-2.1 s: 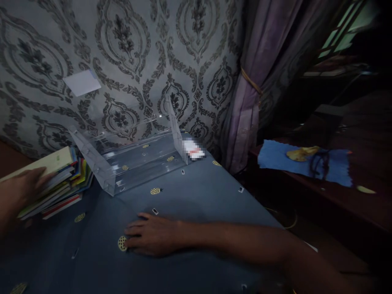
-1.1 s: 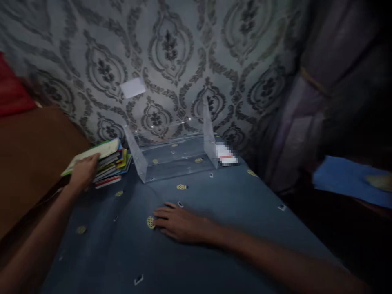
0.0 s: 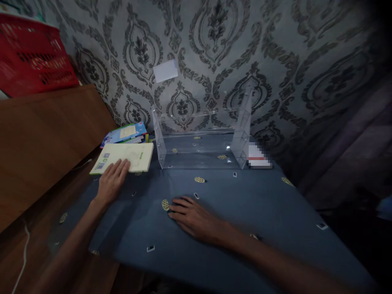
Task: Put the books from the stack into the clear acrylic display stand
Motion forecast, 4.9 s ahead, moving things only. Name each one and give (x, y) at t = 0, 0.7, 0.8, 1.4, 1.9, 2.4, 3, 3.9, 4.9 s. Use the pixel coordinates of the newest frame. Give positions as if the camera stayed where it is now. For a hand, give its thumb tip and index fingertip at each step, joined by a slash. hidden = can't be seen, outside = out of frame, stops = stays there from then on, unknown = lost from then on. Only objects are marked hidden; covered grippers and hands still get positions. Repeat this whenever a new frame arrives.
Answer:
cream and green paperback book: (124, 158) (145, 191) (145, 191) (145, 191) (146, 192) (158, 193) (196, 193) stops
left hand: (122, 173)/(131, 163) (158, 169)/(156, 160) (162, 168)/(159, 160) (162, 164)/(159, 160) (142, 174)/(141, 167) (143, 186)/(143, 179) (179, 182)/(181, 176) (182, 178)/(185, 173) (181, 178)/(183, 175)
right hand: (177, 221)/(167, 218) (236, 169)/(241, 157) (237, 169)/(247, 155) (234, 170)/(246, 155) (186, 202)/(180, 193) (186, 202)/(180, 193) (209, 188)/(203, 183) (208, 188)/(203, 184) (205, 190)/(206, 177)

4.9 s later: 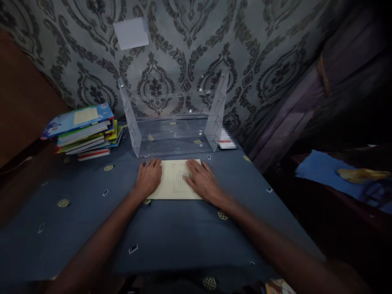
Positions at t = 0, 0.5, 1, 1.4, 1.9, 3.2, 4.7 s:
cream and green paperback book: (174, 179) (180, 180) (178, 183) (177, 188) (177, 188) (175, 187) (183, 192)
left hand: (160, 166)/(161, 163) (168, 172)/(168, 165) (186, 210)/(195, 191) (184, 201)/(192, 195) (164, 170)/(168, 165) (199, 237)/(199, 206) (204, 200)/(209, 181)
right hand: (184, 175)/(184, 163) (193, 170)/(187, 163) (198, 172)/(196, 174) (201, 197)/(197, 200) (174, 169)/(168, 160) (183, 166)/(177, 159) (210, 162)/(213, 172)

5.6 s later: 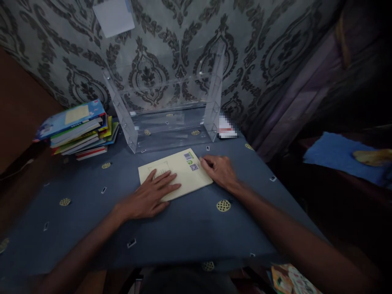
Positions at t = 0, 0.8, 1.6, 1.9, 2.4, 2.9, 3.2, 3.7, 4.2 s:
cream and green paperback book: (175, 175) (174, 176) (175, 189) (175, 190) (176, 191) (176, 182) stops
left hand: (169, 203)/(182, 186) (169, 174)/(170, 162) (171, 175)/(166, 165) (169, 175)/(165, 165) (167, 174)/(165, 164) (163, 170)/(158, 163) (164, 170)/(158, 163) (163, 171)/(158, 164) (162, 169)/(164, 161)
right hand: (201, 159)/(206, 170) (193, 161)/(188, 155) (192, 161)/(181, 159) (192, 160)/(183, 159) (195, 188)/(186, 175) (188, 171)/(178, 165) (186, 181)/(176, 170) (191, 215)/(176, 203) (189, 201)/(177, 187)

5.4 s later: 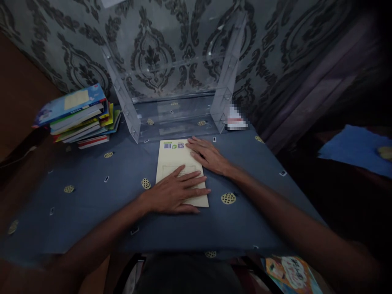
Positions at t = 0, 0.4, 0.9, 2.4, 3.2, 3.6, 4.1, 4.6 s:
left hand: (199, 213)/(209, 192) (192, 183)/(194, 168) (182, 170)/(184, 160) (195, 153)/(195, 143) (201, 153)/(200, 141) (193, 157)/(202, 152) (195, 195)/(209, 190) (185, 205)/(206, 207)
right hand: (191, 153)/(185, 145) (192, 153)/(188, 144) (193, 153)/(188, 144) (203, 142)/(195, 134) (203, 146)/(194, 136) (205, 146)/(195, 136) (205, 146)/(195, 138) (208, 194)/(195, 180)

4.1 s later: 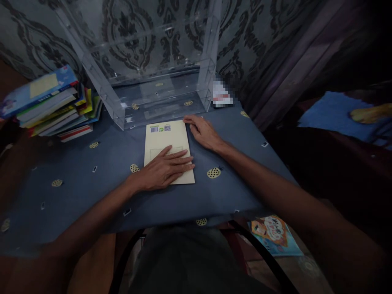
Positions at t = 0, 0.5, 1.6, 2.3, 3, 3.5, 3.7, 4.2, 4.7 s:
cream and green paperback book: (168, 151) (166, 152) (162, 154) (164, 154) (181, 182) (183, 195) (168, 159) (171, 126) (173, 152)
left hand: (182, 173)/(196, 167) (173, 183)/(193, 183) (138, 194)/(150, 188) (138, 173)/(144, 158) (150, 216)/(158, 193) (147, 218)/(153, 196) (119, 161)/(136, 158) (146, 126)/(153, 129) (150, 149)/(152, 141)
right hand: (191, 126)/(181, 119) (194, 171)/(182, 160) (193, 198)/(182, 185) (179, 166)/(175, 153) (196, 218)/(190, 183) (221, 207)/(207, 197) (212, 164)/(197, 155) (190, 122)/(188, 127) (181, 141)/(189, 147)

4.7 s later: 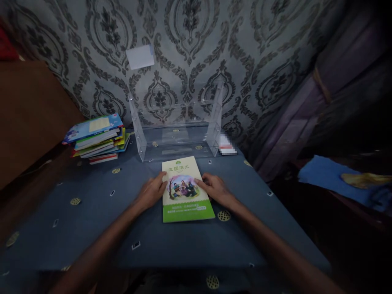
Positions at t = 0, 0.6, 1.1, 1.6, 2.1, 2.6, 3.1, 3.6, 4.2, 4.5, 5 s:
cream and green paperback book: (184, 188) (184, 189) (185, 190) (174, 194) (177, 191) (178, 190) (178, 191) (178, 193) (177, 191) (176, 190) (171, 192)
left hand: (165, 181)/(167, 174) (166, 175)/(168, 168) (166, 174)/(169, 167) (166, 171)/(170, 166) (177, 231)/(186, 210) (180, 225)/(187, 208) (180, 226)/(184, 208) (180, 227)/(184, 208) (180, 228)/(184, 208) (179, 227)/(185, 208) (169, 210)/(172, 199)
right hand: (193, 179)/(199, 186) (185, 178)/(181, 177) (179, 172)/(175, 165) (193, 168)/(188, 168) (183, 184)/(178, 184) (195, 231)/(185, 214) (192, 232)/(185, 222) (193, 228)/(188, 229) (193, 230)/(186, 227) (191, 191)/(184, 184) (195, 201)/(191, 187)

